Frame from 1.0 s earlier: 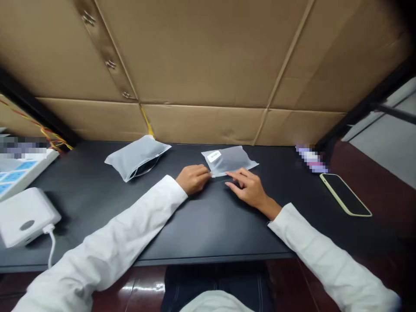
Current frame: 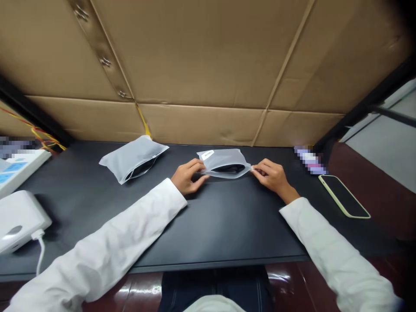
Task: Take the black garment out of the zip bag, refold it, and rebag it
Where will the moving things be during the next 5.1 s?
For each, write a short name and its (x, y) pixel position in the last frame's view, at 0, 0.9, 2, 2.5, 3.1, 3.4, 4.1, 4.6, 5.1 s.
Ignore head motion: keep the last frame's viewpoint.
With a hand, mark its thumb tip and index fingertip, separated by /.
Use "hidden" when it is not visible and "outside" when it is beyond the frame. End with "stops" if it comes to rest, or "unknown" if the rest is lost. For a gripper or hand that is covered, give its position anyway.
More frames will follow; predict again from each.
frosted zip bag with white label: (225, 162) (223, 164) (215, 154) (222, 160) stops
black garment: (228, 169) (228, 174) (234, 176) (225, 192) (223, 201) (221, 199) (220, 193) (220, 193) (222, 213)
left hand: (208, 176)/(207, 172) (213, 174)/(213, 175) (206, 168)/(204, 159) (209, 172)/(216, 163) (207, 212)/(217, 194) (210, 203)/(217, 174) (186, 220)/(188, 197) (182, 202)/(189, 200) (191, 175)/(188, 174)
right hand: (253, 170)/(252, 170) (232, 175)/(232, 171) (241, 172)/(236, 156) (233, 182)/(231, 179) (255, 175)/(249, 174) (266, 175)/(256, 177) (264, 199)/(255, 187) (259, 185)/(253, 184) (255, 181)/(255, 181)

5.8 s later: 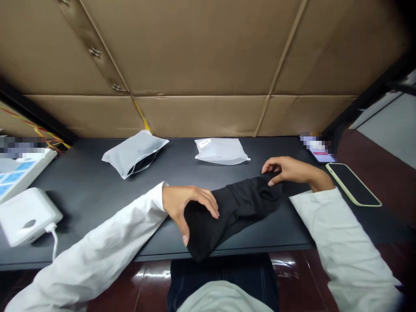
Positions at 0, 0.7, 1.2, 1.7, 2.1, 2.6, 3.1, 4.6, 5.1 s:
black garment: (231, 209) (239, 202) (232, 211) (234, 208) (245, 218) (248, 231) (245, 209) (218, 189) (220, 170)
left hand: (184, 250)/(220, 219) (231, 218)/(248, 201) (237, 226)/(249, 205) (202, 269)/(241, 217) (218, 264)/(247, 231) (237, 259)/(244, 252) (230, 206)/(228, 206) (218, 172)/(226, 154) (214, 168)/(232, 156)
right hand: (268, 186)/(264, 175) (269, 182)/(269, 167) (258, 187)/(241, 173) (250, 190)/(237, 176) (250, 189)/(237, 187) (248, 200)/(234, 208) (241, 187)/(231, 201) (225, 179)/(212, 173) (219, 163)/(214, 157)

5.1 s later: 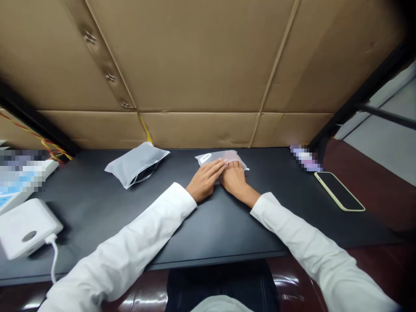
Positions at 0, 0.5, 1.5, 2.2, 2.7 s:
frosted zip bag with white label: (222, 159) (218, 163) (215, 163) (225, 160) (225, 159)
black garment: (219, 179) (220, 164) hidden hidden hidden
left hand: (213, 177)/(230, 166) (214, 176)/(217, 176) (228, 186)/(230, 184) (209, 168)/(213, 169) (208, 171)/(207, 171)
right hand: (217, 173)/(213, 167) (229, 172)/(232, 156) (230, 181)/(226, 183) (237, 169)/(237, 168) (250, 165)/(249, 165)

